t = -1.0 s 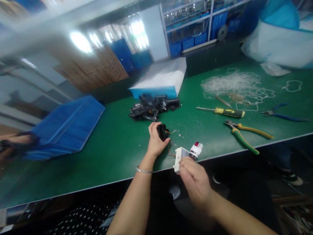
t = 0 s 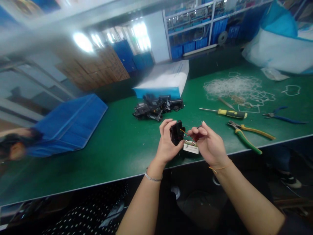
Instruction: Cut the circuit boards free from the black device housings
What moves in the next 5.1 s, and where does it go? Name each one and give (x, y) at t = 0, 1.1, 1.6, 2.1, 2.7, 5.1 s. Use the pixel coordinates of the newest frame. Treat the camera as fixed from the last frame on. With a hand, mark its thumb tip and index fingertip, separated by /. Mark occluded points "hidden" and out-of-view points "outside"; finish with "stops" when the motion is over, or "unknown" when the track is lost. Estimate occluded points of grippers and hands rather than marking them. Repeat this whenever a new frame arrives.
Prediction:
circuit board in white frame: (191, 147) hidden outside outside hidden hidden

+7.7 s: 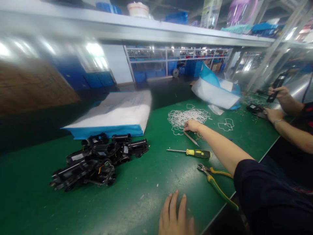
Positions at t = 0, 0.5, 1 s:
right hand: (184, 129)/(185, 127) (187, 107)/(188, 106) (185, 123)/(185, 121)

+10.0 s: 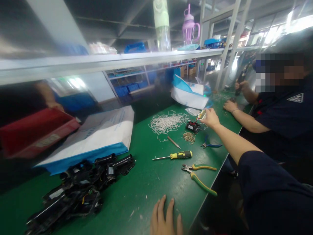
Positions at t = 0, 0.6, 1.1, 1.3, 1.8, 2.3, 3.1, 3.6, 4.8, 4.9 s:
black device housing: (193, 127) (179, 126) outside outside outside (136, 233) outside outside outside outside
circuit board in white frame: (202, 116) (184, 101) (130, 210) (156, 193) (168, 190) (169, 185) (164, 191) stops
yellow and green cutting pliers: (197, 174) (197, 174) (197, 174) (197, 174) (197, 174) (197, 174) (196, 174) (184, 198) (177, 193) (176, 192)
left hand: (172, 214)/(173, 200) (175, 223)/(172, 202) outside/(111, 234) outside outside/(130, 221) outside/(151, 234) outside/(152, 232) outside outside outside
right hand: (200, 120)/(204, 109) (186, 111)/(181, 90) (145, 221)/(127, 199) (160, 211)/(156, 189) (170, 207)/(169, 190) (172, 200)/(170, 185) (197, 186)/(200, 168) (184, 209)/(177, 203) (172, 204)/(171, 197) (172, 205)/(171, 197)

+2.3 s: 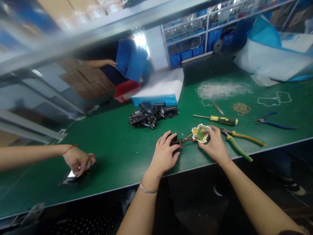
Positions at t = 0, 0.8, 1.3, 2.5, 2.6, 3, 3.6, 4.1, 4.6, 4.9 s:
black device housing: (173, 142) (173, 141) (174, 144) (164, 150) (165, 151) (164, 148) (167, 150) stops
circuit board in white frame: (201, 134) (195, 137) stops
yellow and green cutting pliers: (237, 140) (232, 138) (213, 143) (206, 141) (205, 140) (205, 141) (202, 144) (192, 179) (191, 173) (188, 170)
left hand: (179, 152)/(181, 147) (182, 148)/(182, 146) (179, 145)/(179, 151) (172, 160)/(177, 155) (174, 163)/(178, 154) (173, 152)/(173, 158) (175, 158)/(172, 151) (174, 160)/(172, 150) stops
right hand: (201, 142)/(203, 132) (229, 143)/(240, 132) (212, 142)/(206, 141) (201, 141)/(200, 139) (200, 141)/(200, 139) (200, 140)/(200, 139) (197, 145)/(196, 141) (183, 169)/(183, 177) (183, 162)/(184, 173) (182, 160)/(182, 170)

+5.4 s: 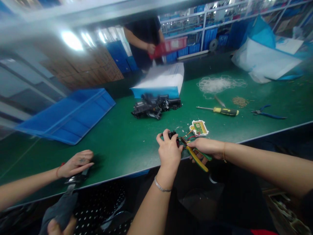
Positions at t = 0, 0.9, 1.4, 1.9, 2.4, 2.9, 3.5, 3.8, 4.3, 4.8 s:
yellow and green cutting pliers: (195, 152) (196, 151) (197, 151) (195, 148) (224, 124) (241, 124) stops
left hand: (181, 146)/(178, 136) (181, 146)/(178, 136) (181, 146)/(178, 136) (181, 146)/(179, 136) (181, 143)/(177, 136) (179, 140)/(176, 134) (176, 146)/(174, 130) (177, 146)/(175, 129) (177, 146)/(173, 128) (174, 145)/(176, 130)
right hand: (188, 144)/(188, 152) (189, 143)/(188, 151) (188, 146)/(190, 150) (188, 145)/(190, 150) (219, 128)/(221, 122) (207, 135)/(202, 125) (190, 144)/(192, 145) (187, 145)/(188, 145) (181, 145)/(175, 141) (178, 146)/(182, 147)

